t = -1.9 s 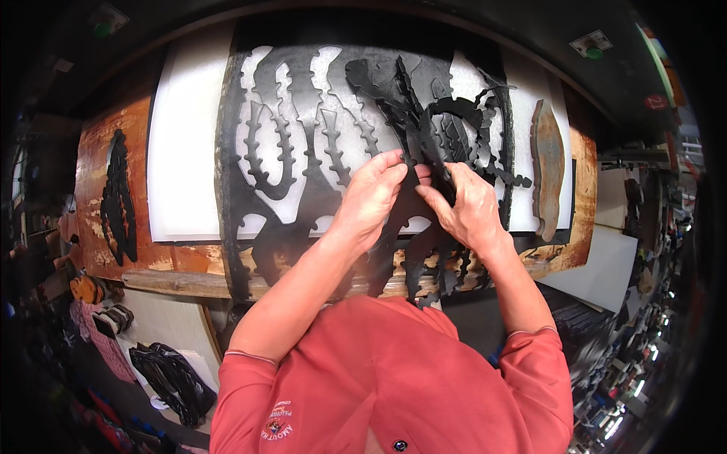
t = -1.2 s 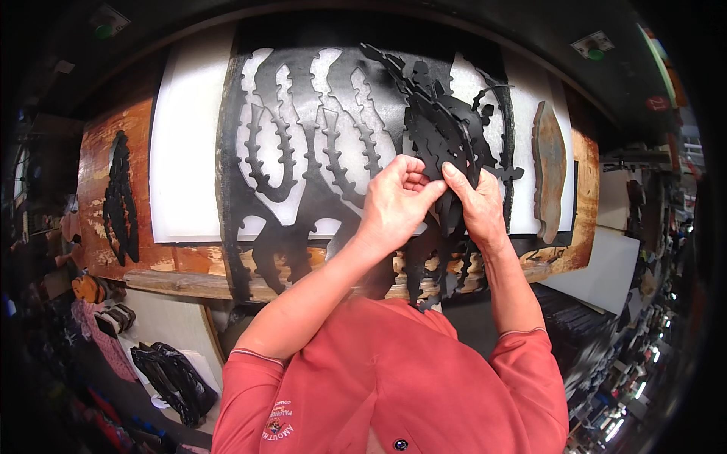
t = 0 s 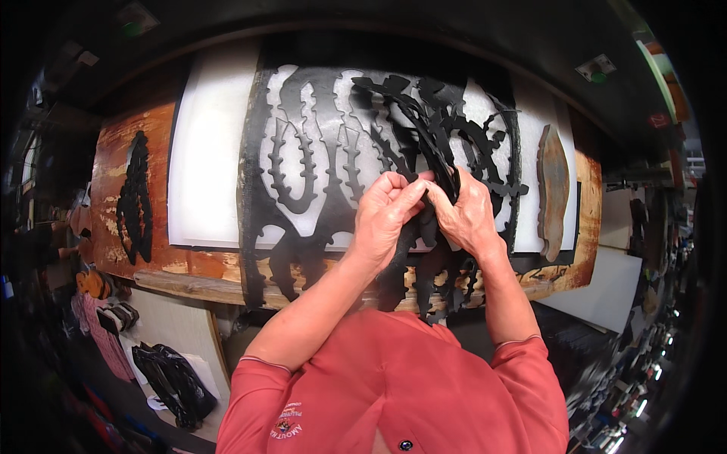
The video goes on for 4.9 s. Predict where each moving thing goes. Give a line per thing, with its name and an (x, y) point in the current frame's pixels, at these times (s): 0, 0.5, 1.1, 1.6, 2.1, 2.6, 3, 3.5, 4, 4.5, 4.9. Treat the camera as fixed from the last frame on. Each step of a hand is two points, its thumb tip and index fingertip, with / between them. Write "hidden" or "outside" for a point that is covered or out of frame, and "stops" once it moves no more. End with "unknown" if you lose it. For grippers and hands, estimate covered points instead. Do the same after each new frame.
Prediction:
bundle of black notched rubber cutouts: (435, 142) (604, 112) (357, 163) (299, 169) (242, 190) (216, 182) (126, 150) (148, 173) (142, 191) stops
thin black rubber scrap strip: (392, 159) (375, 160) hidden hidden hidden hidden hidden hidden hidden hidden hidden
left hand: (416, 182)/(412, 187) (405, 171)/(398, 175) (420, 212)/(413, 212) (311, 199)/(340, 210) (269, 207)/(279, 191) (228, 194)/(233, 172) (137, 170)/(141, 153) (149, 193)/(152, 194) (234, 151)/(240, 143) (430, 196)/(420, 160) (460, 177)/(441, 144)
right hand: (431, 184)/(431, 179) (617, 147)/(607, 160) (398, 225)/(401, 212) (334, 252)/(321, 204) (285, 256)/(267, 230) (306, 203)/(297, 196) (365, 186)/(361, 179) (384, 178)/(384, 171) (404, 168)/(406, 158) (524, 181)/(542, 167) (532, 179)/(558, 166)

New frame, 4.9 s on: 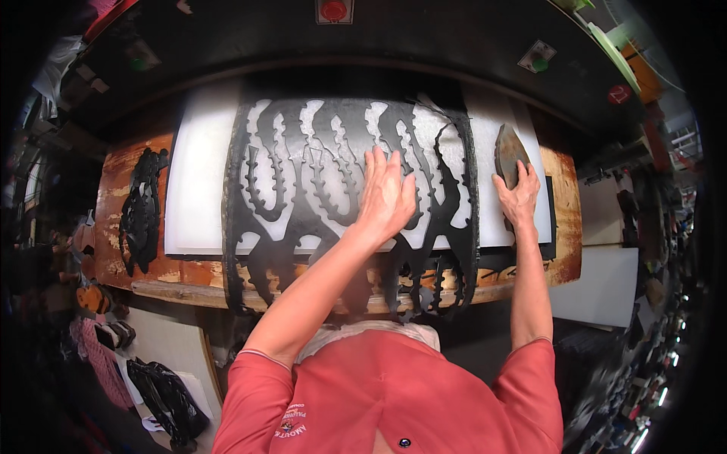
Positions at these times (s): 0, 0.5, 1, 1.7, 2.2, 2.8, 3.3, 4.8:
large black rubber sheet: (350, 187) (351, 183) (352, 188) (352, 200) (352, 200) (352, 200) (359, 214) (362, 203)
sole-shaped metal cutting die: (512, 170) (512, 171) (512, 171) (481, 154) (353, 171) (323, 154) (299, 169) (320, 188)
left hand: (412, 179)/(394, 153) (350, 125)/(330, 124) (352, 225)/(343, 219) (264, 230)/(267, 218) (254, 203)/(246, 186) (255, 203)/(246, 186) (237, 185)/(227, 174) (229, 180)/(228, 193)
right hand: (495, 178)/(522, 162) (494, 174)/(526, 161) (495, 174)/(524, 158) (481, 188)/(491, 135) (353, 225)/(382, 166) (348, 226)/(345, 162) (330, 210)/(335, 152) (477, 204)/(477, 212)

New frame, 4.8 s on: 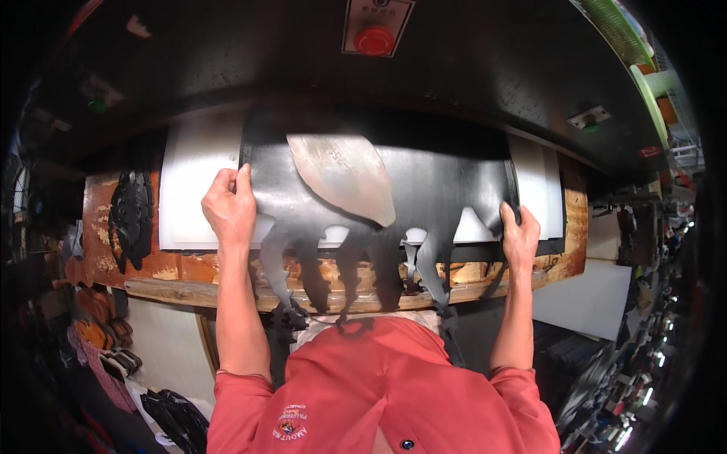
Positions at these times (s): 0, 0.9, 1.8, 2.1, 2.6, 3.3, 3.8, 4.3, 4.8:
large black rubber sheet: (377, 199) (363, 190) stops
sole-shaped metal cutting die: (341, 176) (341, 176) (341, 176) (341, 176) (317, 132) (332, 117) (391, 56) (420, 108) (403, 126)
worn wooden sliding tray with white cutting board: (343, 216) (344, 218) (326, 197) (328, 209) (335, 208) stops
left hand: (242, 167)/(239, 181) (345, 264)/(336, 275) (344, 263)/(336, 275) (348, 272)/(338, 287) (306, 197)/(301, 179) (347, 183)/(331, 150) (345, 188)/(330, 168) (362, 174)/(356, 143) (334, 115)/(331, 87)
right hand: (502, 204)/(500, 212) (584, 191)/(575, 198) (466, 249)/(469, 257) (484, 249)/(481, 260) (340, 193)/(348, 133) (363, 166)/(354, 118) (426, 133)/(417, 68) (455, 180)/(445, 121) (448, 182)/(441, 128)

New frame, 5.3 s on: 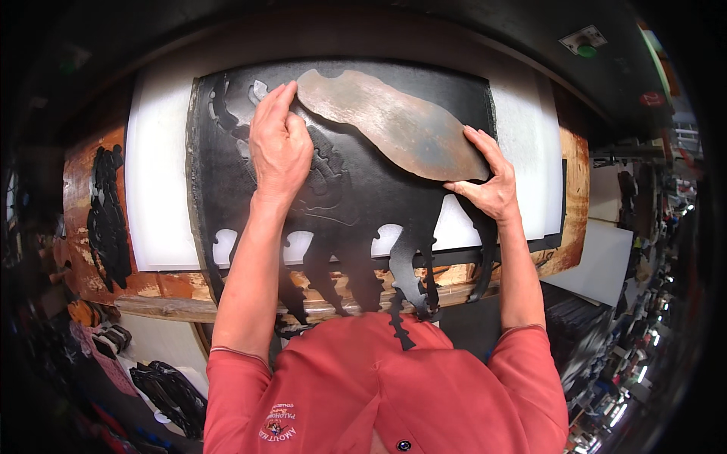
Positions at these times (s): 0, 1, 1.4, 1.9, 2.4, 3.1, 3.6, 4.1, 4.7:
sole-shaped metal cutting die: (392, 125) hidden hidden hidden hidden (397, 111) (393, 132) (437, 101) (544, 123)
worn wooden sliding tray with white cutting board: (329, 199) (334, 205) (284, 109) (268, 101) (276, 98) (310, 194) stops
left hand: (288, 114)/(292, 86) (344, 267)/(341, 270) (371, 116)/(357, 123) (372, 110)/(355, 120) (376, 145)/(359, 151) (379, 258)/(364, 262) (333, 158)/(316, 122) (325, 156)/(301, 127) (409, 195)/(386, 162)
right hand: (447, 187)/(465, 132) (605, 161)/(596, 159) (512, 126)/(511, 136) (490, 119)/(493, 124) (494, 139)/(498, 141) (424, 148)/(436, 109) (425, 183)/(422, 119) (457, 174)/(459, 95) (538, 191)/(537, 102)

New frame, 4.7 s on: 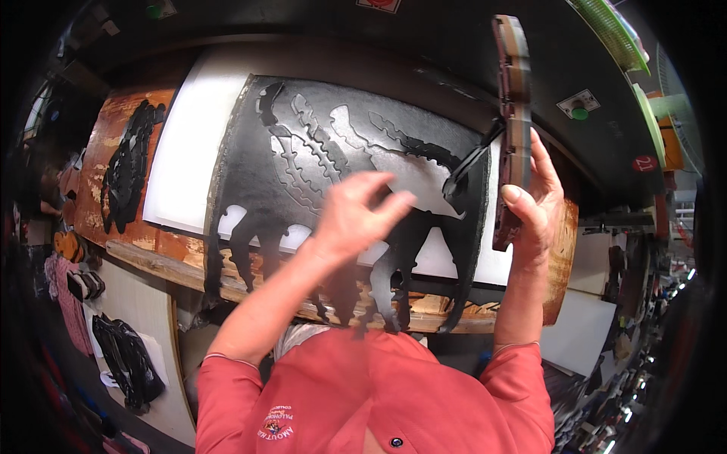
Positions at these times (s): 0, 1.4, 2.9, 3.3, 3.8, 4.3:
sole-shaped metal cutting die: (513, 131) (502, 211) stops
black notched rubber cutouts: (474, 159) (380, 159) (481, 145) (605, 130) (630, 115) (313, 150)
thin black rubber scrap strip: hidden hidden (404, 181) (374, 156) (368, 153) (364, 136)
left hand: (400, 196)/(386, 166) (406, 208)/(408, 199) (384, 203)/(387, 206) (388, 201)/(379, 207) (381, 212)/(377, 200) (288, 239)/(295, 222)
right hand: (508, 188)/(518, 126) (418, 207)/(414, 197) (523, 150)/(514, 146) (633, 143)/(628, 133) (635, 145)/(633, 138) (355, 187)/(342, 177)

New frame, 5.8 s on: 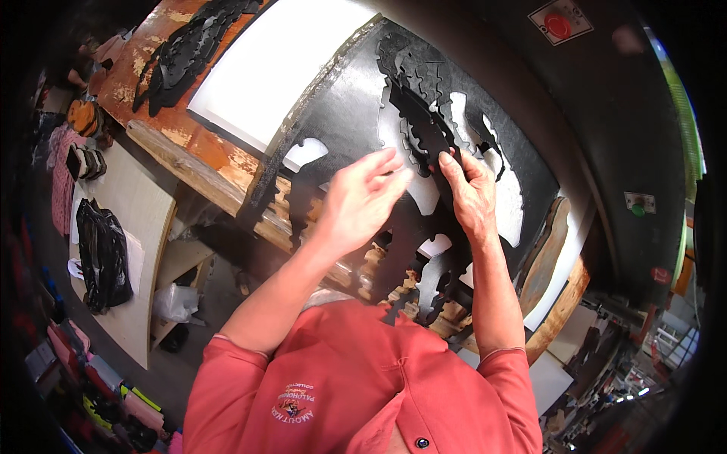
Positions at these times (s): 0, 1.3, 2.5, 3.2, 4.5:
black notched rubber cutouts: (420, 123) (440, 123) (444, 111) (443, 122) (428, 103)
left hand: (403, 173)/(396, 154) (435, 164)/(424, 151) (441, 167)/(438, 154) (435, 148)/(443, 154) (404, 151)/(415, 142)
right hand: (441, 158)/(433, 160) (468, 158)/(449, 159) (458, 158)/(447, 161) (459, 164)/(444, 167) (439, 162)/(438, 152)

